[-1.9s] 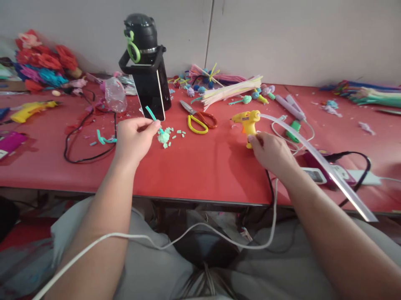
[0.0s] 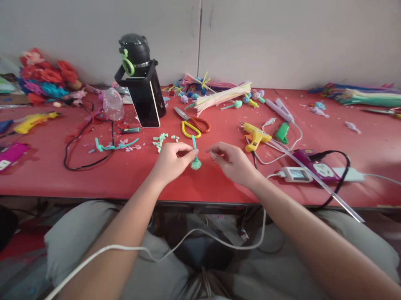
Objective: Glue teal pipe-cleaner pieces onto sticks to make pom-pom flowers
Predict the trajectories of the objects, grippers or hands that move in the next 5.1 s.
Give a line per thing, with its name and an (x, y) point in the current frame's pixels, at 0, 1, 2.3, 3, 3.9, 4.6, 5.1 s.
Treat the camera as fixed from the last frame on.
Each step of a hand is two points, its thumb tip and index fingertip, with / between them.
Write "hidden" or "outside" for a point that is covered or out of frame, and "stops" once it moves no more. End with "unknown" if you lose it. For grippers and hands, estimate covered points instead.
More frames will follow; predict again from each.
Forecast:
teal pipe-cleaner pom-pom flower: (196, 159) (199, 161) (196, 157) (196, 157) (197, 151) stops
left hand: (200, 151)/(196, 160) (203, 155)/(202, 162) (199, 147)/(196, 156) (197, 145)/(195, 155) (199, 140)/(196, 149) stops
right hand: (212, 154)/(206, 154) (204, 154)/(204, 158) (209, 159)/(206, 162) (206, 162)/(203, 167) (202, 154)/(213, 160) (203, 154)/(215, 160) (202, 155)/(217, 161)

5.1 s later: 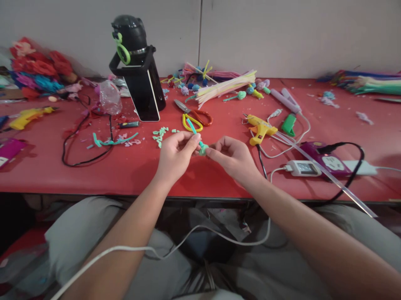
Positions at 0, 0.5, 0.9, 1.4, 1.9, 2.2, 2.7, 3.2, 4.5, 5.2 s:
teal pipe-cleaner pom-pom flower: (201, 145) (202, 146) (202, 145) (201, 145) (191, 139) (193, 147) (193, 148) (201, 143) (200, 148) (206, 149)
left hand: (202, 134)/(201, 143) (202, 135)/(200, 143) (203, 135)/(201, 143) (201, 134)/(200, 142) (186, 128)/(185, 136) (191, 136)/(186, 147) (191, 143)/(187, 151) (199, 145)/(194, 152) (196, 154)/(208, 155) (197, 153)/(208, 155)
right hand: (205, 149)/(220, 155) (208, 147)/(220, 154) (205, 152)/(220, 155) (204, 148)/(216, 154) (203, 153)/(206, 146) (201, 160)/(202, 143) (200, 158)/(200, 141) (205, 148)/(203, 141) (198, 159)/(202, 146) (208, 153)/(206, 148)

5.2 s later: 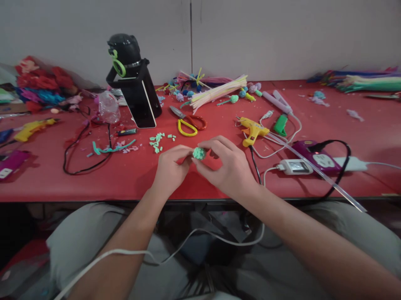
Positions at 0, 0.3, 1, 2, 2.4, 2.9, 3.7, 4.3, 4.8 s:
teal pipe-cleaner pom-pom flower: (198, 153) (198, 150) (199, 152) (176, 135) (175, 136) (184, 112) (179, 104) (186, 106) (186, 106)
left hand: (190, 157)/(201, 158) (192, 156)/(199, 160) (190, 156)/(199, 158) (189, 143)/(188, 143) (195, 149)/(187, 153) (189, 117)/(187, 127) (182, 109)/(183, 116) (192, 109)/(191, 121) (190, 112)/(188, 120)
right hand: (199, 157)/(198, 152) (195, 162)/(196, 146) (199, 161)/(196, 147) (204, 149)/(204, 149) (193, 160)/(190, 152) (184, 127)/(191, 133) (192, 112)/(206, 125) (195, 112)/(193, 125) (201, 100)/(204, 123)

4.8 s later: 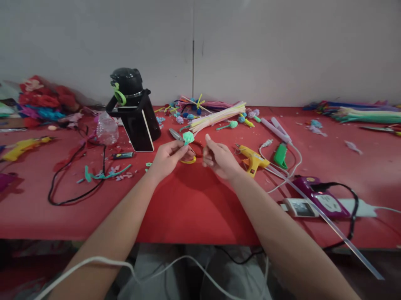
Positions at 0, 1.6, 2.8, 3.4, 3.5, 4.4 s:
teal pipe-cleaner pom-pom flower: (188, 138) (192, 155) (185, 165) stops
yellow hot glue gun with long glue stick: (254, 160) (251, 160) (222, 166) (218, 168) stops
left hand: (191, 146)/(189, 151) (188, 158)/(188, 159) (188, 158)/(179, 168) stops
right hand: (204, 136)/(206, 156) (245, 163)/(256, 171) (206, 172)/(214, 178) (204, 174)/(211, 178) (204, 174)/(211, 178) (204, 175)/(207, 175)

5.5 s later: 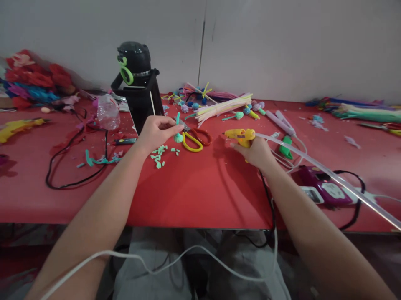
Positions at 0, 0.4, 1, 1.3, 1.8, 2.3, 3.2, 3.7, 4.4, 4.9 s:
teal pipe-cleaner pom-pom flower: (179, 134) (174, 139) (167, 131) (166, 132) (181, 140) (184, 145) (187, 148) (187, 151) stops
small teal pipe-cleaner snippet: (177, 152) (177, 152) (170, 151) (176, 155) (198, 151) (200, 151) (199, 147) (196, 150) hidden hidden
left hand: (183, 129)/(176, 134) (179, 133)/(172, 137) (170, 122)/(164, 130) (170, 122)/(163, 132) (184, 131)/(178, 138) (188, 135)/(178, 144) (193, 139)/(186, 145) (199, 141)/(185, 149) stops
right hand: (230, 144)/(240, 146) (240, 154)/(263, 162) (172, 151)/(173, 151) (178, 150)/(177, 152) (201, 151)/(197, 152) (200, 151)/(201, 152) (202, 147)/(199, 148) (200, 152)/(197, 152) (197, 151)/(193, 154) (197, 152)/(193, 155)

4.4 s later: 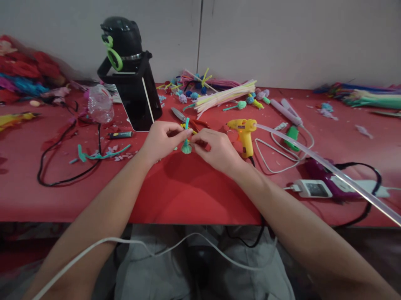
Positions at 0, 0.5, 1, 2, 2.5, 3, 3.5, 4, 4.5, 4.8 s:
teal pipe-cleaner pom-pom flower: (187, 144) (186, 144) (186, 143) (187, 139) (187, 140) (187, 140) (185, 141) (183, 138) stops
left hand: (197, 132)/(186, 142) (195, 133)/(185, 143) (192, 131)/(185, 141) (189, 127)/(183, 138) (190, 127)/(183, 139) (191, 127)/(185, 139) (190, 128)/(184, 138) (187, 127)/(180, 136) (186, 125)/(180, 136) (185, 125)/(177, 136)
right hand: (195, 144)/(191, 148) (195, 145)/(191, 149) (196, 145)/(191, 149) (196, 144)/(190, 144) (196, 143)/(194, 146) (195, 143)/(192, 147) (194, 145)/(190, 151) (198, 145)/(188, 143) (194, 152)/(183, 146) (206, 168)/(224, 170)

